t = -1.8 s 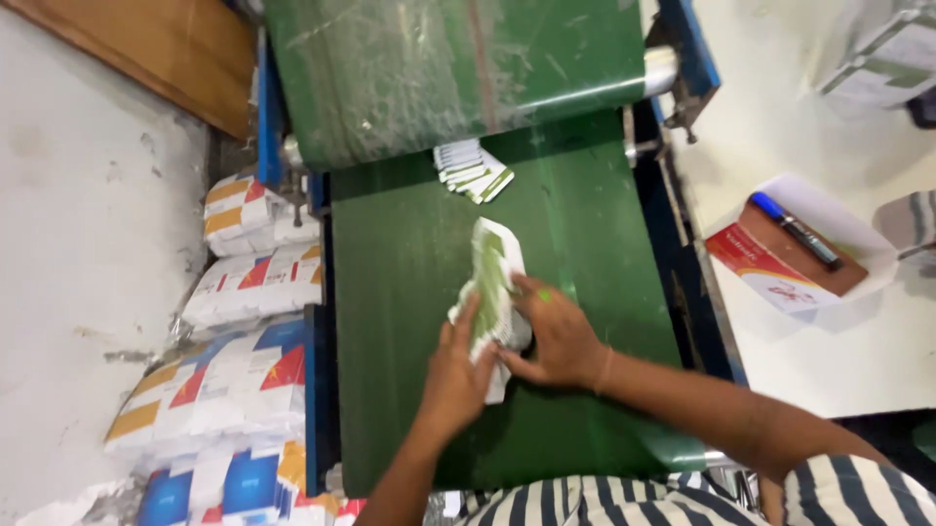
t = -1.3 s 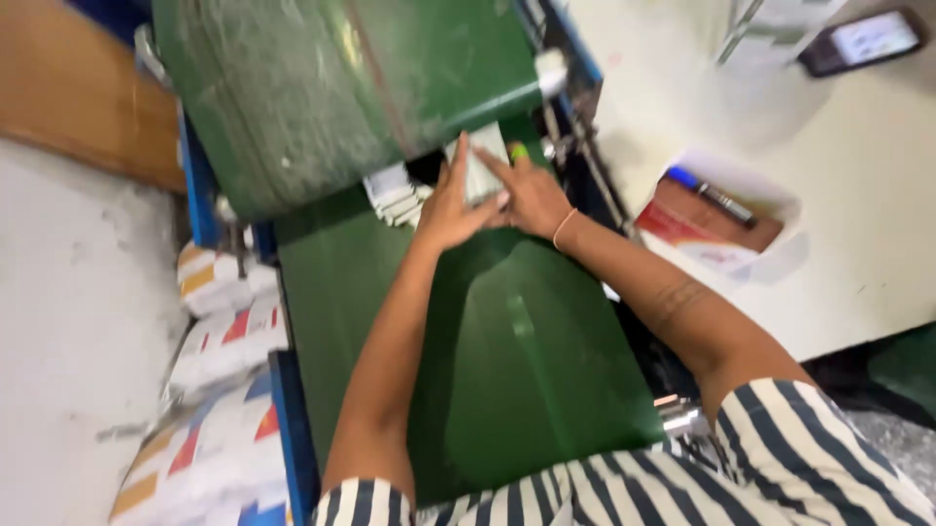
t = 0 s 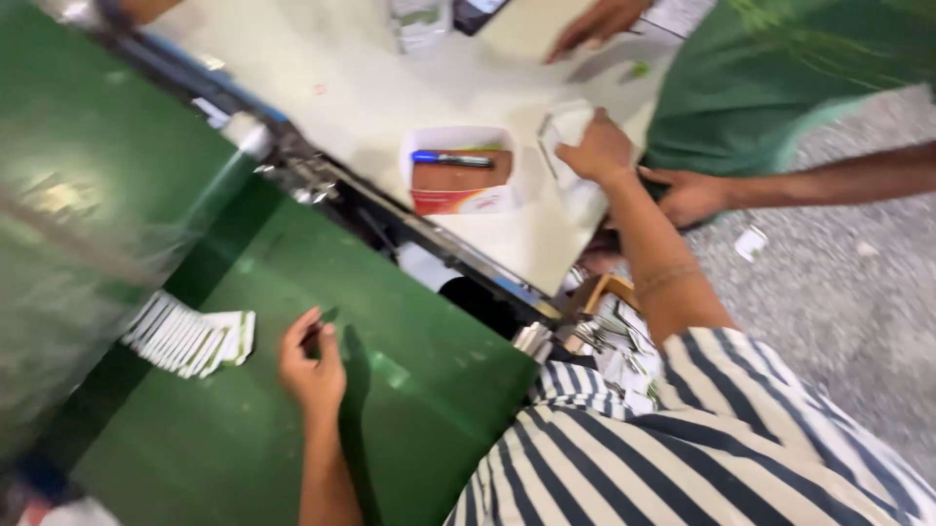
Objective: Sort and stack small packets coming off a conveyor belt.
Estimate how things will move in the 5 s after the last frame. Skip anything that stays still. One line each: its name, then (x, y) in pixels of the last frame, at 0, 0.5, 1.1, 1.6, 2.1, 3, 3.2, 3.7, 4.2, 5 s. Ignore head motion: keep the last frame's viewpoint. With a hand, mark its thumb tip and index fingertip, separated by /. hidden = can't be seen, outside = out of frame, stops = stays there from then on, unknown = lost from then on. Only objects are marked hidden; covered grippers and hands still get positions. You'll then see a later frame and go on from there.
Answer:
stack of green-and-white packets: (567, 143) (541, 128) (477, 113) stops
left hand: (327, 328)/(314, 314) (335, 321)/(323, 307) (269, 314)/(144, 365) (256, 350)/(149, 366) (260, 357)/(154, 384) (268, 366)/(168, 390) (271, 366)/(172, 389) (272, 371)/(173, 395) (283, 376)/(184, 403) (292, 386)/(194, 409)
right hand: (556, 151)/(597, 119) (549, 135)/(573, 120) (442, 323)/(444, 273) (407, 419)/(390, 393) (370, 396)/(387, 380) (377, 401)/(391, 386) (378, 402)/(392, 386) (381, 405)/(395, 390) (388, 413)/(401, 400) (396, 419)/(410, 408)

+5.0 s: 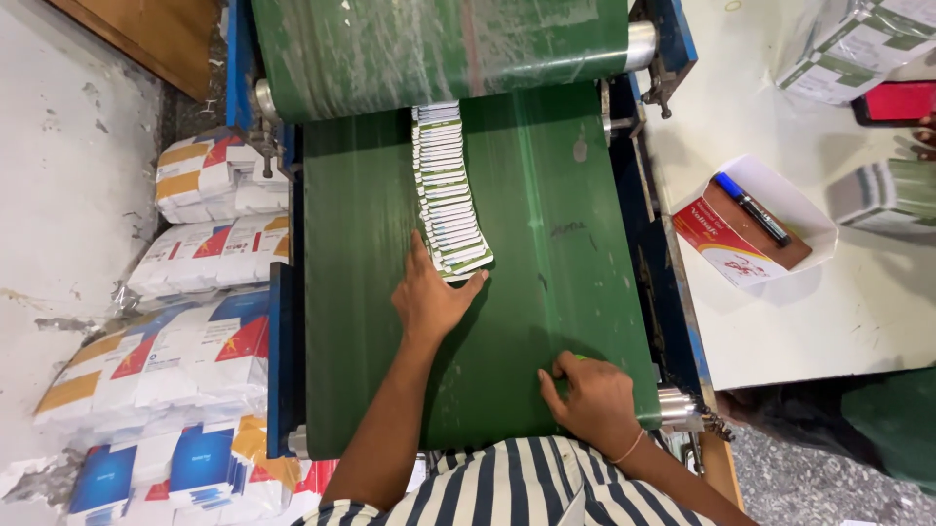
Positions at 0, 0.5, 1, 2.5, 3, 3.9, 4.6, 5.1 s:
large bunch of green-and-white packets: (448, 194) (447, 195) (447, 196) (535, 150) (529, 125) (539, 141) (545, 159) (540, 186)
left hand: (483, 277)/(409, 233) (483, 283)/(410, 239) (482, 288)/(410, 243) (527, 207)/(520, 148) (544, 158)/(518, 100) (532, 164)/(530, 113) (541, 166)/(537, 132) (535, 186)/(532, 151)
right hand: (543, 374)/(561, 376) (534, 375)/(553, 377) (529, 371)/(547, 375) (532, 214)/(555, 157) (509, 221)/(540, 156) (584, 163)/(604, 139) (558, 200)/(575, 147) (569, 229)/(580, 193)

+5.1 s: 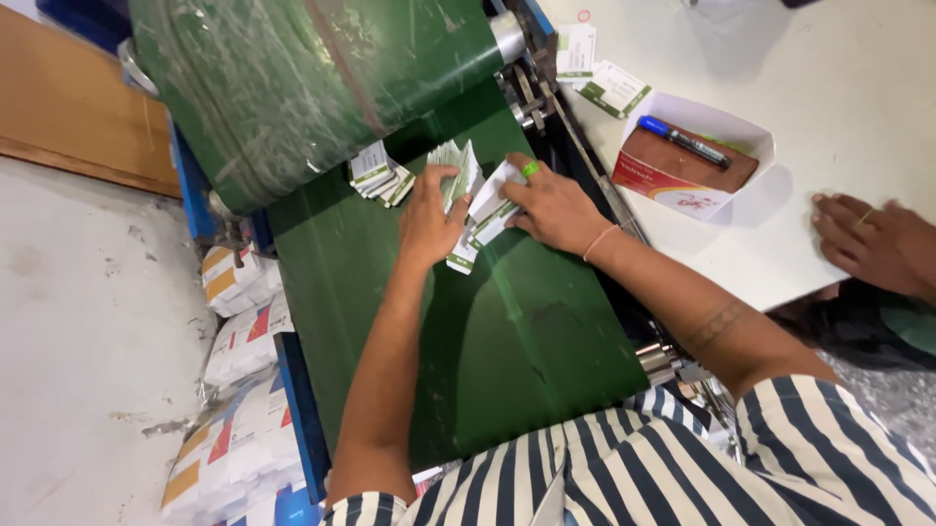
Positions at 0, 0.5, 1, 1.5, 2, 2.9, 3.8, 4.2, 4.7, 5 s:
large bunch of green-and-white packets: (468, 197) (472, 203) (477, 214) (478, 220) (465, 218) (471, 224) (473, 190) (468, 103) (456, 117) (449, 114)
left hand: (466, 198)/(450, 169) (466, 206)/(451, 174) (470, 213)/(455, 179) (473, 220)/(457, 187) (472, 226)/(458, 193) (475, 242)/(476, 186) (485, 227)/(485, 183) (487, 139)/(480, 100) (491, 134)/(464, 76) (481, 127)/(444, 73)
right hand: (510, 227)/(505, 192) (506, 249)/(507, 175) (523, 250)/(536, 201) (530, 257)/(522, 208) (491, 241)/(484, 197) (533, 248)/(516, 219) (507, 281)/(522, 280) (482, 198)/(496, 186) (471, 185)/(482, 110) (469, 182)/(464, 113)

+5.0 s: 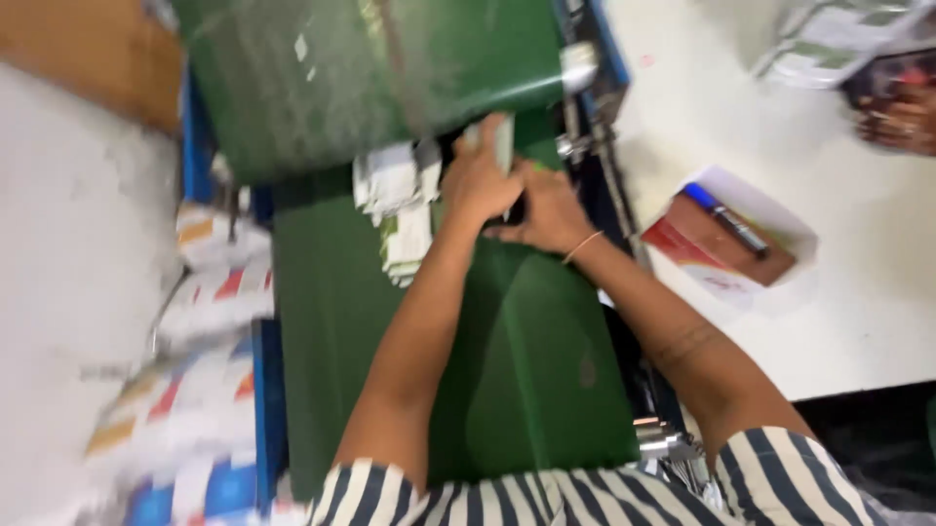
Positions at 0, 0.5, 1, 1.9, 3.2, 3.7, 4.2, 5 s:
large bunch of green-and-white packets: (494, 149) (546, 273) (513, 305) (514, 325) (520, 323) (525, 337) (409, 219) (354, 225)
small pile of green-and-white packets: (405, 243) (405, 243) (417, 297) (432, 319) hidden hidden hidden hidden
messy pile of white packets: (396, 177) (396, 177) (396, 177) (396, 177) (396, 177) (396, 177) (396, 177) (382, 296)
left hand: (523, 169)/(498, 105) (545, 290)/(529, 231) (440, 266)/(383, 261) (461, 302)/(405, 289) (543, 356)/(484, 285) (535, 355)/(490, 291) (381, 325)/(381, 316) (418, 288)/(397, 290)
right hand: (499, 225)/(511, 154) (553, 299)/(526, 226) (530, 320)/(524, 282) (535, 345)/(528, 302) (546, 356)/(511, 301) (544, 348)/(509, 309) (435, 257)/(420, 204) (379, 244)/(363, 205)

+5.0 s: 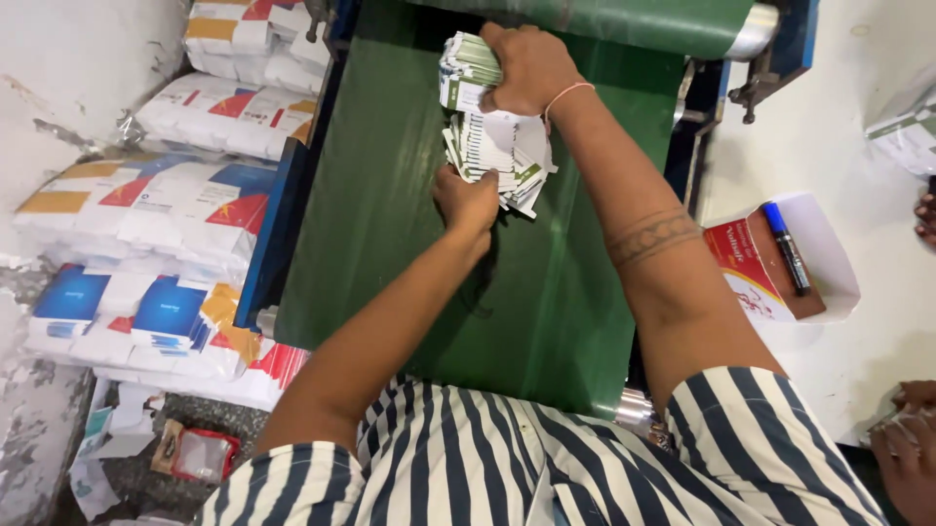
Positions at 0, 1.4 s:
messy pile of white packets: (497, 161) (788, 428)
left hand: (493, 175)/(466, 166) (707, 440)/(723, 410)

